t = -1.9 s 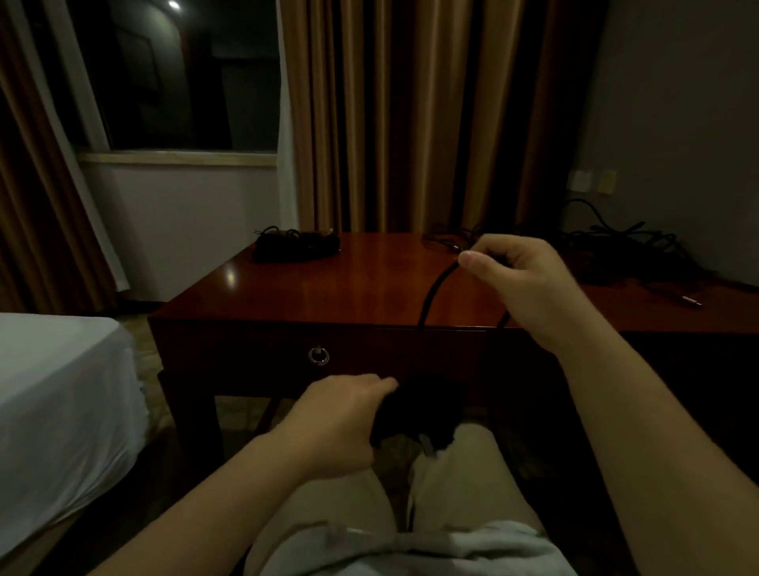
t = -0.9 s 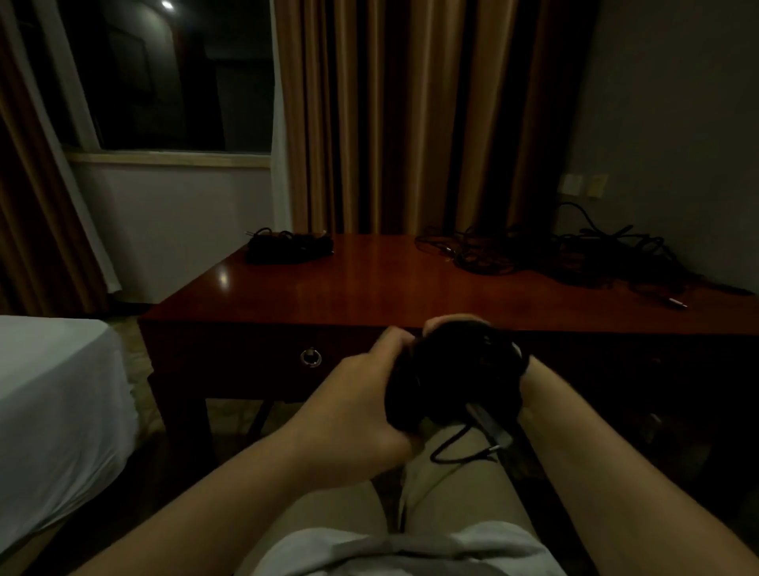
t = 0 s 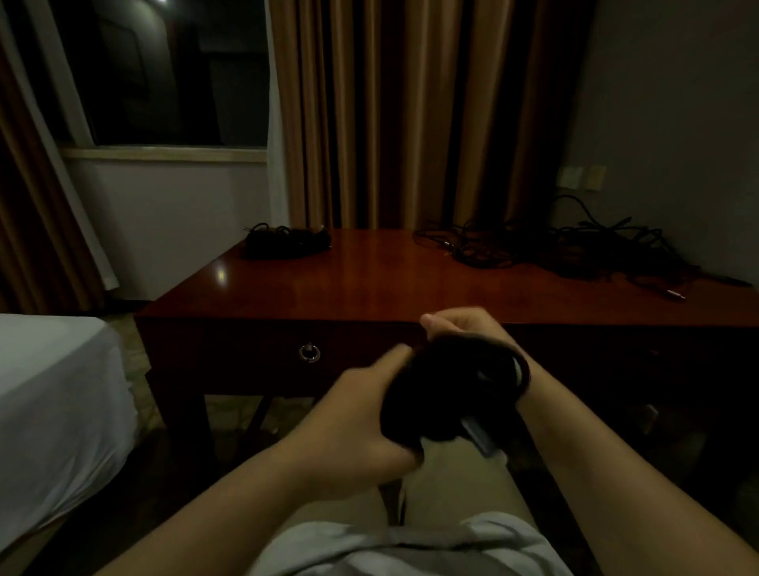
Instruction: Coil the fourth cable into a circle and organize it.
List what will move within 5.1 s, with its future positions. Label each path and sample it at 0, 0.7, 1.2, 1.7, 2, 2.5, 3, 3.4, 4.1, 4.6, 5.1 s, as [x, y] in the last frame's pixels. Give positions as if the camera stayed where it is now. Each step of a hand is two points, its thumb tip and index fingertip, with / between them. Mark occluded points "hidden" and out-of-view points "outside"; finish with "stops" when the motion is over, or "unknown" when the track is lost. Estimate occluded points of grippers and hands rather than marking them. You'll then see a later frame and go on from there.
black cable bundle with silver plugs: [451, 390] [431, 447] [393, 351] [381, 358] [374, 349] [380, 349] [372, 349] [381, 348] [392, 357] [392, 357] [389, 351]
left hand: [425, 443]/[436, 387] [405, 473]/[423, 429] [408, 397]/[409, 332] [411, 366]/[386, 341] [401, 363]/[376, 332] [416, 361]/[375, 324] [389, 361]/[372, 333] [395, 360]/[375, 327] [412, 380]/[386, 325] [411, 379]/[387, 330] [410, 360]/[391, 337]
right hand: [424, 315]/[431, 352] [396, 344]/[411, 360] [409, 349]/[414, 349] [418, 337]/[395, 349] [446, 316]/[415, 344] [418, 326]/[437, 358] [399, 340]/[422, 362] [400, 329]/[425, 354] [423, 337]/[450, 368] [416, 342]/[443, 376] [403, 361]/[425, 380]

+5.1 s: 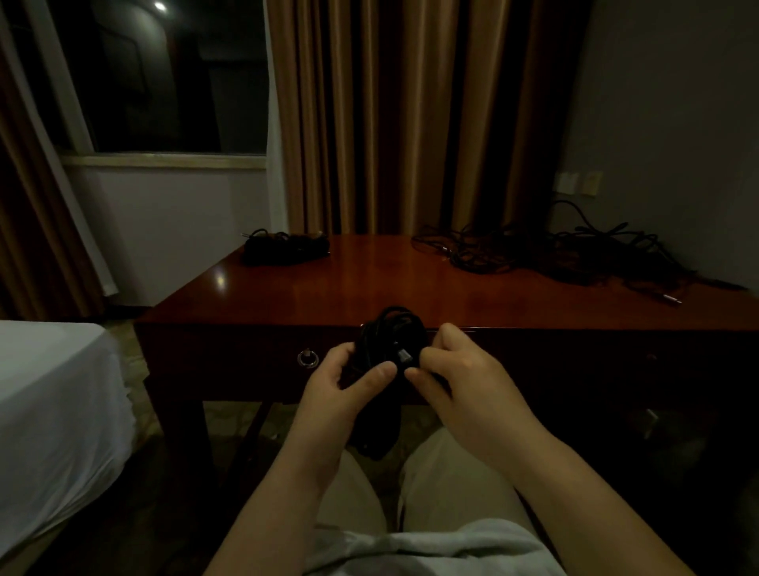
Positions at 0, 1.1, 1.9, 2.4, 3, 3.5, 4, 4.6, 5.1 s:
black cable bundle with silver plugs: [385, 356] [379, 379] [410, 362] [417, 415] [437, 434] [425, 399] [432, 393] [414, 387] [402, 300]
left hand: [406, 365]/[388, 342] [382, 366]/[384, 349] [425, 374]/[420, 364] [385, 390]/[390, 372] [413, 397]/[429, 378] [403, 368]/[419, 352] [348, 327]/[368, 343] [411, 340]/[402, 339] [389, 257]/[397, 282]
right hand: [399, 366]/[421, 385] [398, 358]/[404, 375] [423, 354]/[420, 371] [431, 378]/[436, 398] [444, 383]/[434, 395] [441, 370]/[461, 344] [429, 391]/[424, 358] [411, 395]/[404, 362] [396, 313]/[413, 291]

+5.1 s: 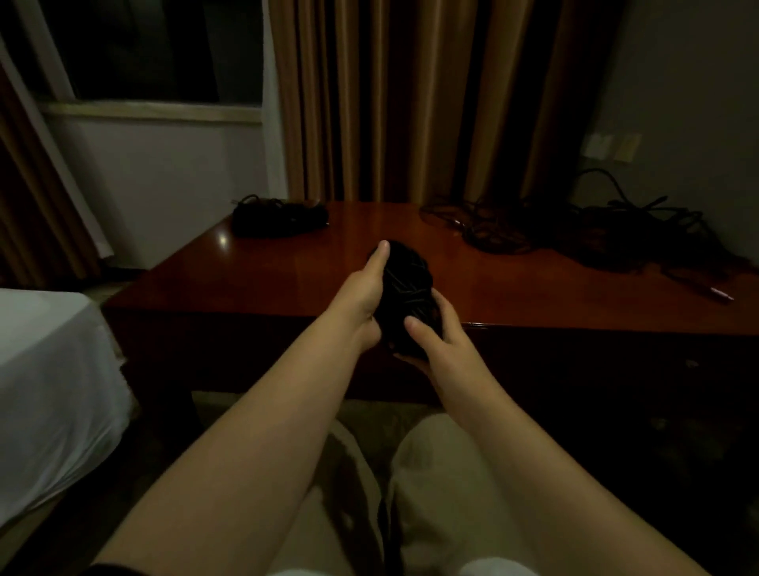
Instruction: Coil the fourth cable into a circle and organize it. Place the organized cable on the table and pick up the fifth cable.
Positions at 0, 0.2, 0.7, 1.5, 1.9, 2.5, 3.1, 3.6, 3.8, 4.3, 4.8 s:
black cable bundle with silver plugs: [407, 297] [394, 266] [345, 219] [318, 200] [331, 202] stops
long loose black cable: [489, 228] [489, 228] [489, 228] [489, 228] [489, 228] [477, 251] [467, 246] [472, 240] [480, 240] stops
left hand: [393, 242]/[402, 270] [389, 248]/[373, 252] [342, 227]/[337, 212] [301, 213]/[279, 194] [333, 218]/[325, 207] [415, 235]/[414, 202] [406, 232]/[409, 230] [377, 195]/[396, 192] [348, 189]/[357, 194] [347, 196]/[359, 198] [350, 203]/[361, 205]
right hand: [399, 314]/[421, 283] [384, 284]/[412, 252] [338, 229]/[358, 209] [316, 223]/[325, 193] [361, 218]/[368, 204] [450, 241]/[449, 238] [468, 232]/[461, 229] [395, 236]/[389, 212] [402, 234]/[408, 238] [402, 236]/[398, 242] [394, 237]/[398, 243]

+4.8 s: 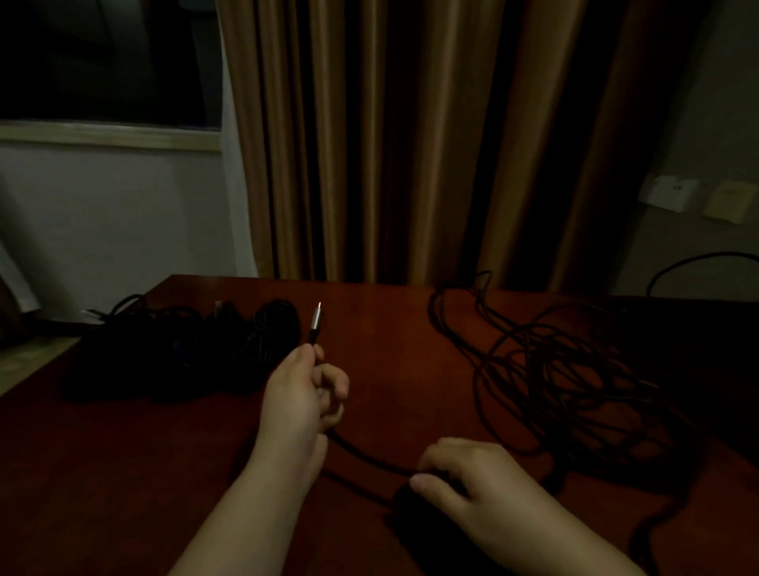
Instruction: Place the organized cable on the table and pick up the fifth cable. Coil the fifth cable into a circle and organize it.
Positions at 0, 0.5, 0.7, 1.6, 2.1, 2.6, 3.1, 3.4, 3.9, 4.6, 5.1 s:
long loose black cable: [557, 392] [563, 379] [570, 376] [554, 390] [543, 394] [534, 394] [542, 396] [549, 391] [549, 392] [543, 388] [550, 392]
left hand: [305, 345]/[327, 356] [445, 402]/[453, 442] [481, 436]/[467, 475] [436, 386]/[466, 376] [362, 347]/[390, 364] [278, 328]/[303, 354] [325, 348]/[346, 364] [303, 337]/[316, 342] [323, 383]/[315, 327] [265, 296]/[277, 333] [332, 334]/[339, 342]
right hand: [400, 464]/[410, 484] [459, 391]/[472, 401] [473, 391]/[493, 433] [444, 402]/[421, 422] [446, 424]/[434, 401] [415, 471]/[399, 450] [399, 434]/[394, 379] [429, 430]/[417, 398] [422, 437]/[441, 428] [477, 392]/[478, 438] [389, 437]/[401, 471]

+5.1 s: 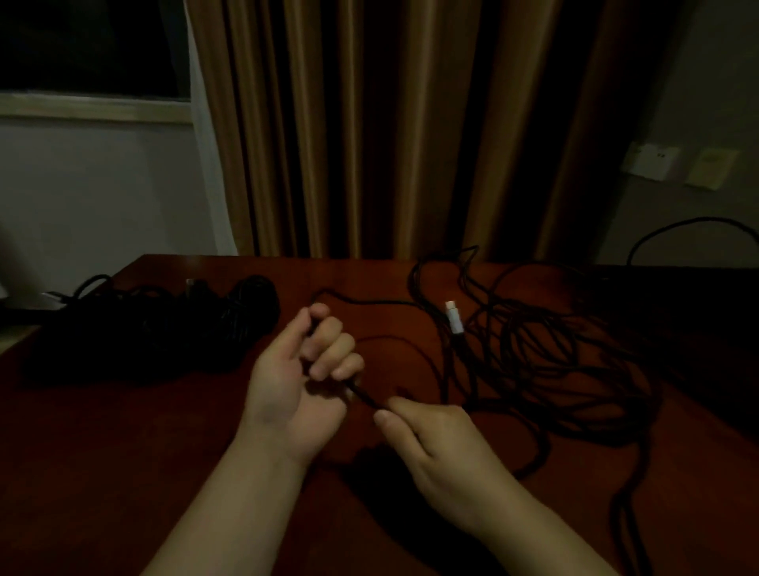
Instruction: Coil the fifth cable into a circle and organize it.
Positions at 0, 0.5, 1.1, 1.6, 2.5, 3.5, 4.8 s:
long loose black cable: [528, 356] [528, 351] [528, 353] [530, 355] [542, 357] [538, 355] [532, 340]
left hand: [306, 307]/[313, 314] [288, 310]/[304, 326] [333, 334]/[346, 350] [300, 324]/[325, 336] [465, 410]/[470, 433] [426, 366]/[449, 345] [417, 374]/[424, 389]
right hand: [367, 410]/[380, 443] [428, 378]/[411, 350] [420, 374]/[412, 333] [390, 426]/[377, 430] [431, 360]/[459, 419] [445, 349]/[432, 397] [437, 368]/[432, 397]

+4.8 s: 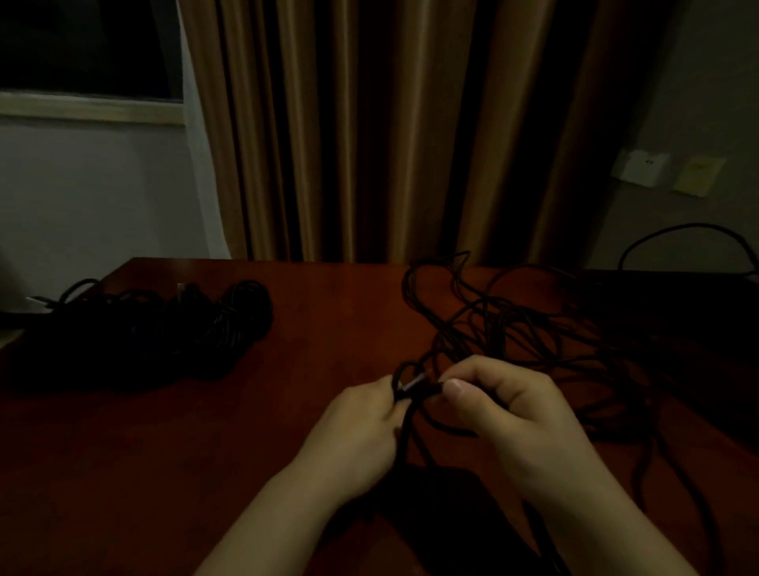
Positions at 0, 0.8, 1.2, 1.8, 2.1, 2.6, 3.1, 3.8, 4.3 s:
long loose black cable: [528, 347] [528, 356] [542, 355] [532, 360] [525, 356] [516, 356] [515, 358] [546, 374] hidden
left hand: [412, 380]/[419, 395] [400, 368]/[412, 364] [403, 364]/[414, 370] [267, 301]/[266, 324] [244, 318]/[252, 330] [294, 334]/[293, 324] [312, 335]/[309, 335] [286, 311]/[337, 343] unknown
right hand: [433, 375]/[428, 405] [400, 382]/[383, 424] [406, 393]/[383, 412] [415, 388]/[437, 427] [384, 435]/[392, 474] [411, 495]/[417, 499] [379, 490]/[414, 519] [428, 419]/[413, 362] unknown

